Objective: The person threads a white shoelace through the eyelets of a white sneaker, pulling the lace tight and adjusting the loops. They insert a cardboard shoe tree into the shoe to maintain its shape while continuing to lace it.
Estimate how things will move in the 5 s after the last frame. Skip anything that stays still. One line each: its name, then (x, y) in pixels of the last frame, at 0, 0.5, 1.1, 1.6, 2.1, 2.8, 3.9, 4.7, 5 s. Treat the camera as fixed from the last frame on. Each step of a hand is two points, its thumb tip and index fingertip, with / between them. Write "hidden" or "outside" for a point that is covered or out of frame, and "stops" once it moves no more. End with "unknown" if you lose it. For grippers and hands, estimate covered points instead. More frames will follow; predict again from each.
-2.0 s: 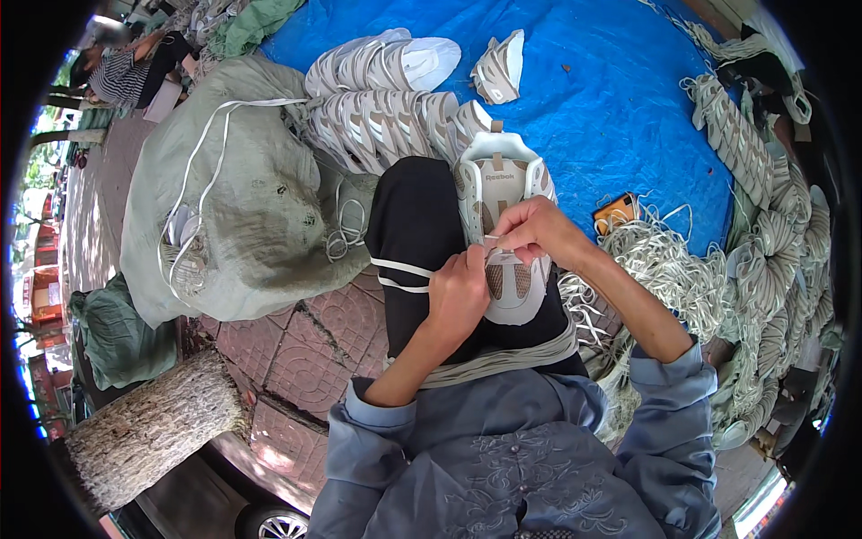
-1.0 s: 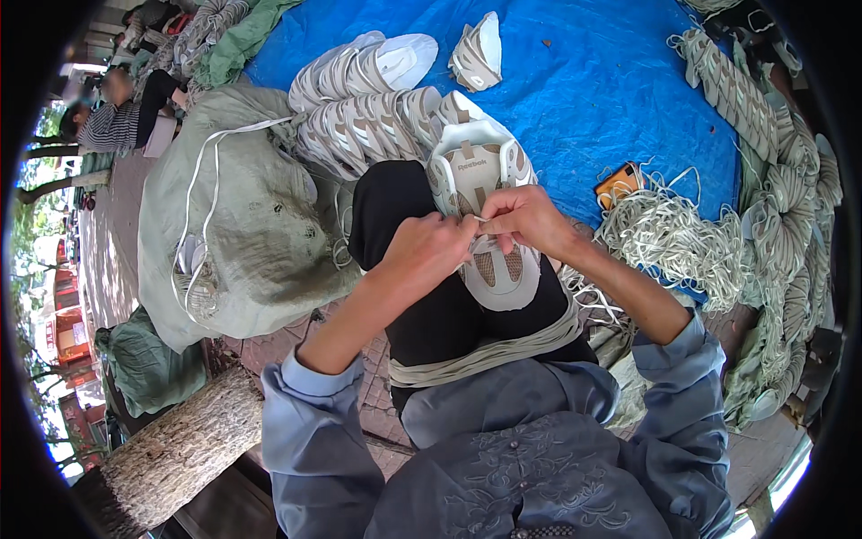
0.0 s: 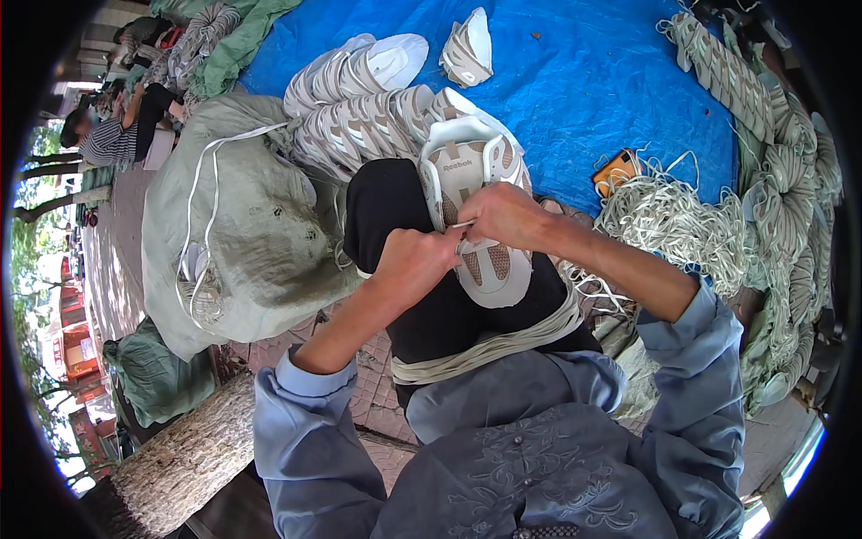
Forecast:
white shoelace: (465, 234) (458, 237) (465, 234) (464, 233) (467, 223) (503, 232) (509, 226) (509, 240) (513, 237)
left hand: (457, 264)/(452, 237) (451, 254)/(441, 249) (458, 252)/(445, 250) (458, 247)/(444, 248) (468, 228)/(456, 230) (494, 191)/(492, 196) (493, 210)/(492, 217) (516, 209)/(514, 207) (530, 209)/(530, 208)
right hand: (471, 235)/(469, 228) (472, 235)/(465, 230) (474, 224)/(477, 220) (470, 238)/(473, 230) (471, 220)/(477, 214) (525, 242)/(522, 237) (529, 224)/(536, 218) (520, 243)/(522, 241) (521, 241)/(528, 242)

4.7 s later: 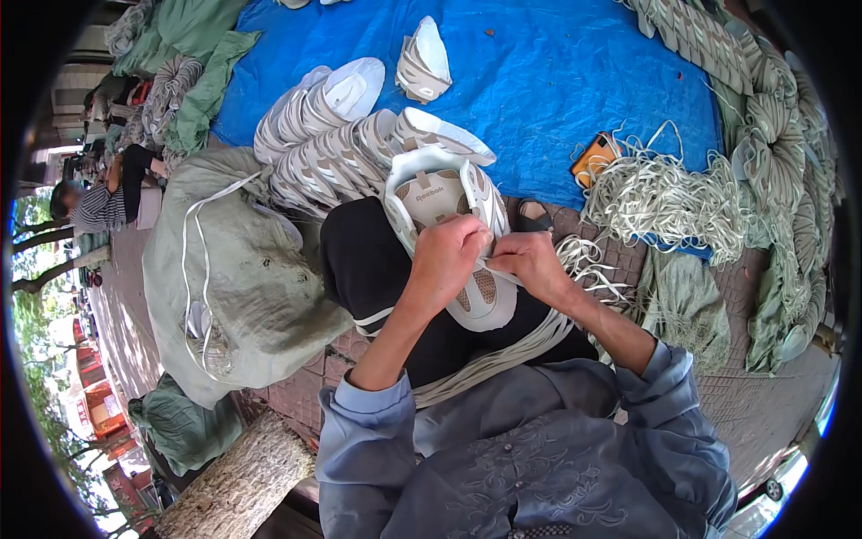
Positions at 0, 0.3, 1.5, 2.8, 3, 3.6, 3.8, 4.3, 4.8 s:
white shoelace: (482, 263) (485, 260) (478, 258) (474, 261) (473, 261) (477, 266) (476, 266) (469, 259) (468, 249)
left hand: (483, 233)/(481, 230) (495, 233)/(496, 229) (491, 229)/(500, 237) (479, 229)/(491, 225) (479, 229)/(491, 213) (482, 228)/(488, 208) (478, 229)/(485, 210) (464, 232)/(472, 227) (464, 237)/(470, 230)

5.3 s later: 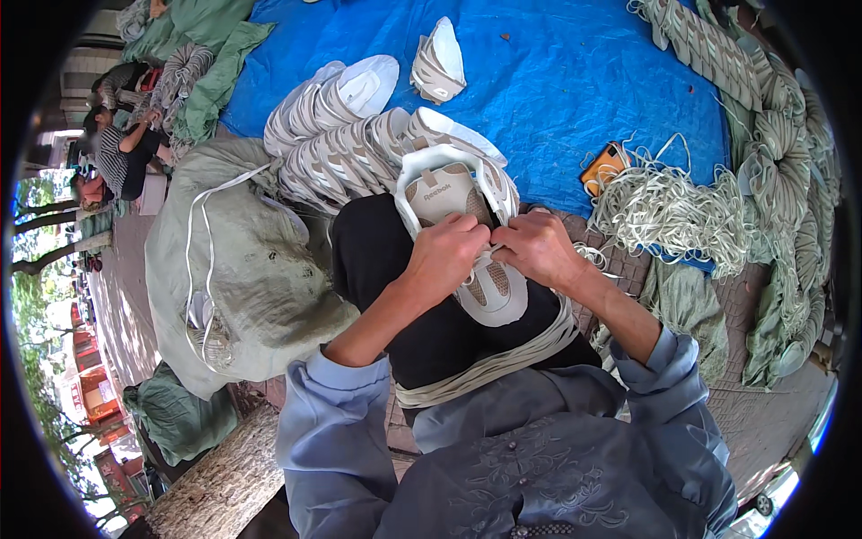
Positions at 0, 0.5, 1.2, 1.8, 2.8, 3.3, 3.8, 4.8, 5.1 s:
white and beige sneaker upper: (470, 233) (470, 231) (465, 232) (466, 232) (461, 231) (481, 229) (486, 227) (468, 250) (473, 236)
white shoelace: (483, 256) (473, 248) (465, 256) (468, 252) (424, 205) (491, 248) (493, 252) (464, 275) (474, 270)
left hand: (476, 244)/(478, 242) (460, 214)/(470, 209) (433, 204)/(444, 185) (442, 201)/(449, 194) (477, 262)/(476, 242) (517, 327)/(521, 303) (509, 333)/(517, 315) (403, 292)/(399, 287) (427, 311)/(416, 293)
right hand: (499, 255)/(502, 244) (482, 239)/(491, 242) (447, 229)/(456, 218) (446, 222)/(443, 212) (445, 204)/(443, 219) outside outside (399, 122)/(403, 130) (397, 99)/(401, 108)

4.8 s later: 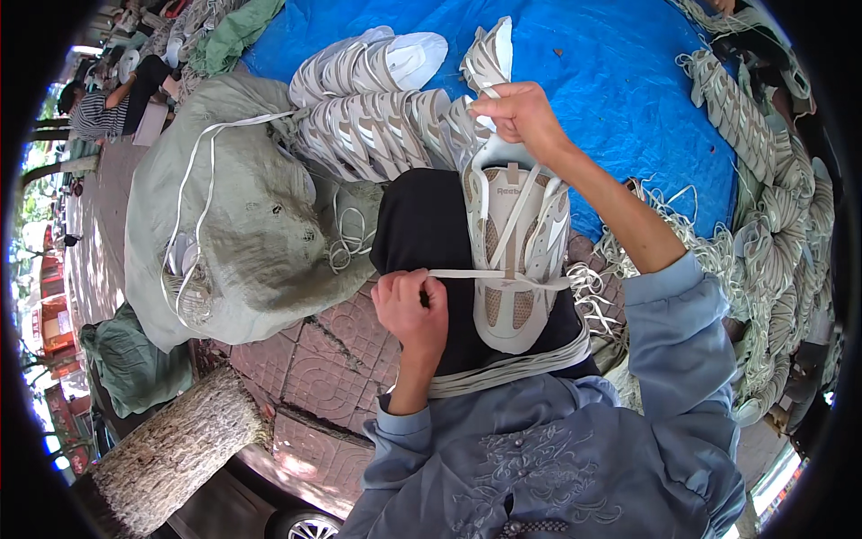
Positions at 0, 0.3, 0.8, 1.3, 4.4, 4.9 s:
white and beige sneaker upper: (515, 249) (519, 235) (513, 234) (517, 232) (521, 221) (530, 220)
white shoelace: (505, 272) (514, 269) (523, 265) (538, 257) (526, 240) (534, 248)
left hand: (432, 278)/(434, 271) (462, 303)/(460, 281) (532, 333)/(545, 315) (524, 290)/(533, 277) (167, 206)/(180, 201) (95, 320)/(104, 315)
right hand: (475, 103)/(474, 112) (483, 81)/(481, 91) unknown

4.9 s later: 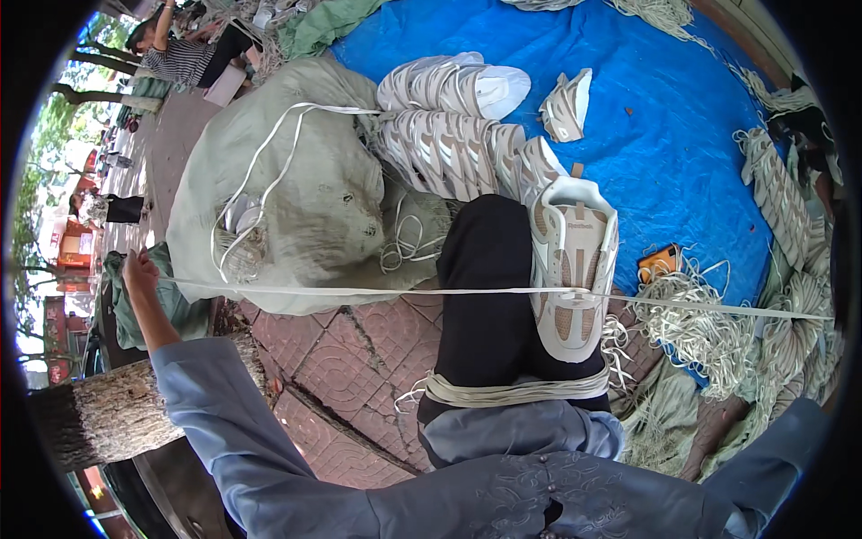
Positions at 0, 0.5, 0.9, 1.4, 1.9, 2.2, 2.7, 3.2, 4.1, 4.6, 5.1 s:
white shoelace: (572, 292) (573, 288) (556, 281) (561, 283) (559, 285) (564, 286) (551, 302) (549, 309) (547, 310) (557, 304) (570, 298)
left hand: (130, 247)/(141, 246) (426, 229)/(442, 228) (493, 261)/(516, 269) (512, 279)/(524, 270) (533, 269)/(533, 266) (540, 277)/(540, 276) (533, 290)/(535, 291) (535, 300)/(543, 281) (529, 289)/(517, 288) (553, 284)/(549, 283) (569, 278)/(566, 278)

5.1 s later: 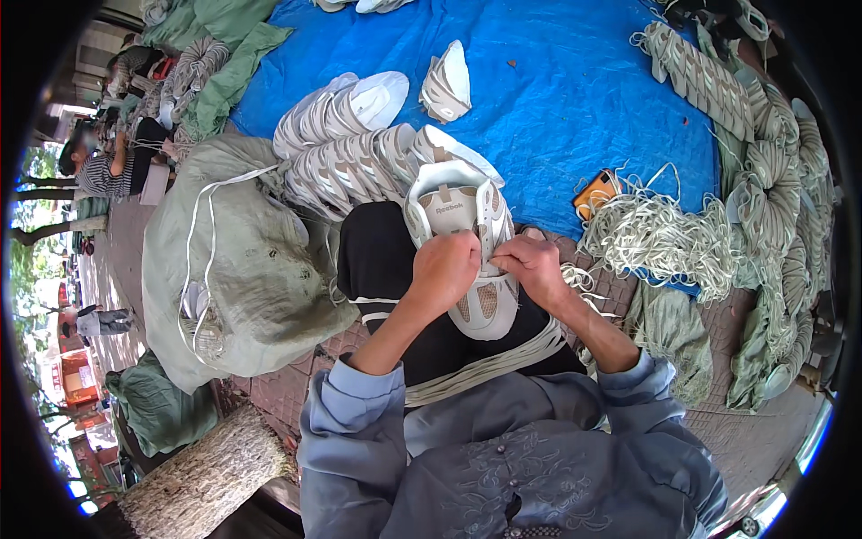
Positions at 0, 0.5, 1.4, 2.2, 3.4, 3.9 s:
white shoelace: (485, 269) (487, 271) (491, 270) (439, 267) (464, 259) (466, 266)
left hand: (474, 251)/(473, 252) (477, 253)/(475, 256) (482, 256)/(483, 257) (336, 195)/(337, 185) (467, 287)/(461, 274) (453, 274)/(453, 278)
right hand: (497, 264)/(501, 258) (499, 266)/(503, 262) (497, 267)/(498, 256) (478, 270)/(471, 246) (493, 252)/(475, 238) (481, 250)/(468, 248)

